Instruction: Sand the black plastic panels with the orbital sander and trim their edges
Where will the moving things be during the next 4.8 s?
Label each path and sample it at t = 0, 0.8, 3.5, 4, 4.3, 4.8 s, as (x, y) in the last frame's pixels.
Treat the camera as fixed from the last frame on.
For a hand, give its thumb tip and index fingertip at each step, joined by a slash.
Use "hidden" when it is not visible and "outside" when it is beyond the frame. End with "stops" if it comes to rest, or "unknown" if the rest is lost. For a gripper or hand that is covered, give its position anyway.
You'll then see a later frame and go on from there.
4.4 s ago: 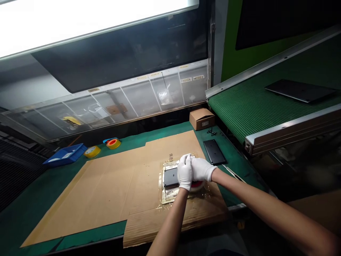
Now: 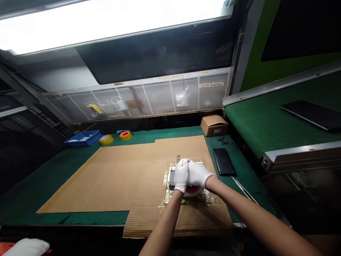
orbital sander with red and white pad: (193, 187) (189, 177) (181, 190) (178, 182) (178, 181) (186, 190)
left hand: (186, 156)/(191, 157) (229, 230)/(232, 223) unknown

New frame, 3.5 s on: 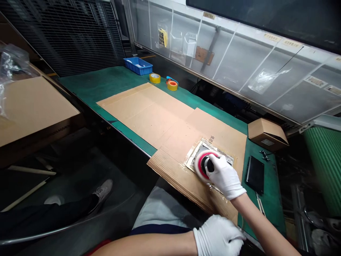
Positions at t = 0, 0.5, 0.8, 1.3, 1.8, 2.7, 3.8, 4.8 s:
orbital sander with red and white pad: (207, 165) (209, 157) (209, 157) (211, 168) (221, 158) (225, 151) (247, 159) (247, 159)
right hand: (209, 162)/(210, 156) (209, 159)/(211, 152) (209, 160)/(211, 154) (215, 166)/(214, 159) (222, 156)/(223, 154) (223, 146)/(224, 142) (221, 155)/(228, 142) (265, 160)/(257, 148)

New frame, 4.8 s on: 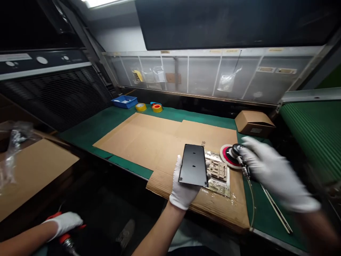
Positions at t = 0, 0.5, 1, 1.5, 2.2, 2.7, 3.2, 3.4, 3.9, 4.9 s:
black plastic panel: (193, 165) (179, 157) (139, 148) (67, 170) stops
black plastic panel: hidden hidden hidden (203, 182) (197, 215) (208, 218) (203, 218) (203, 217) (201, 211) (201, 213)
long thin trimming blade tool: (277, 210) (277, 210) (277, 210) (279, 211) (281, 211) (241, 205) (238, 206) (227, 219) (220, 230) (216, 235)
left hand: (183, 157)/(199, 154) (166, 151)/(179, 147) (140, 149)/(131, 150) (207, 190)/(219, 182) (196, 215)/(198, 210) unknown

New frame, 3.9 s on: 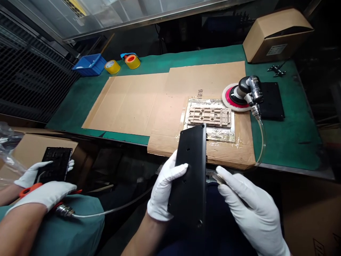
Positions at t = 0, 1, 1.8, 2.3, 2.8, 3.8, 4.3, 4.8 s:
orbital sander with red and white pad: (242, 93) (242, 93) (242, 93) (242, 93) (242, 93) (235, 93) (219, 106) (196, 110)
black plastic panel: (189, 175) (190, 177) (190, 178) (189, 179) (184, 168) (210, 113) (204, 124) (204, 124)
long thin trimming blade tool: (220, 178) (215, 181) (215, 176) (215, 183) (276, 142) (282, 134) (285, 130) (285, 130)
left hand: (191, 166)/(191, 145) (191, 167)/(193, 148) (191, 167)/(193, 147) (189, 168)/(191, 148) (185, 159)/(187, 144) (213, 128)/(222, 109) (201, 92)/(203, 79) (186, 87)/(193, 85)
right hand: (223, 190)/(218, 171) (223, 193)/(216, 174) (223, 188)/(218, 169) (224, 195)/(218, 176) (269, 155)/(276, 140) (231, 88)/(248, 74) (219, 97)/(220, 92) (186, 102)/(188, 96)

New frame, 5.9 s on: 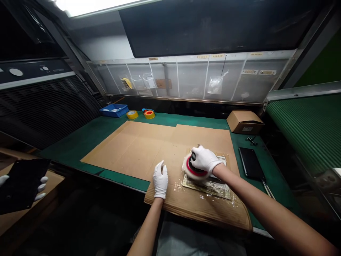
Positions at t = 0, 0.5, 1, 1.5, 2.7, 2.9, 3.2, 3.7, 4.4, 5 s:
orbital sander with red and white pad: (196, 166) (203, 163) (197, 167) (202, 164) (201, 167) (203, 162) (205, 162) (200, 167) (209, 167) (197, 169)
right hand: (193, 159)/(194, 155) (203, 157)/(204, 153) (197, 159)/(199, 157) (202, 159)/(203, 155) (201, 161)/(202, 157) (202, 159)/(203, 156) (204, 159)/(206, 156) (201, 160)/(202, 157) (209, 163)/(211, 160) (198, 163)/(199, 160)

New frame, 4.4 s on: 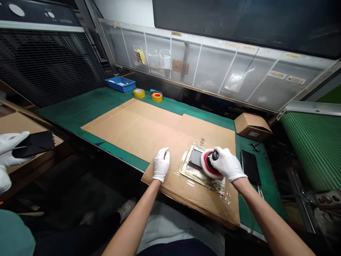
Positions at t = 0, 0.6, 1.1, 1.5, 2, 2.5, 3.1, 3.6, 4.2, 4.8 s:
orbital sander with red and white pad: (212, 162) (199, 162) (201, 151) (221, 162) (221, 165) (220, 169) (218, 168) (210, 167) (200, 162) (202, 161)
right hand: (211, 159)/(213, 156) (200, 156)/(202, 154) (202, 146)/(202, 142) (222, 156)/(223, 153) (222, 159)/(223, 154) (219, 163)/(221, 158) (218, 165)/(220, 160) (210, 166)/(211, 158) (201, 163)/(200, 156) (203, 162)/(204, 156)

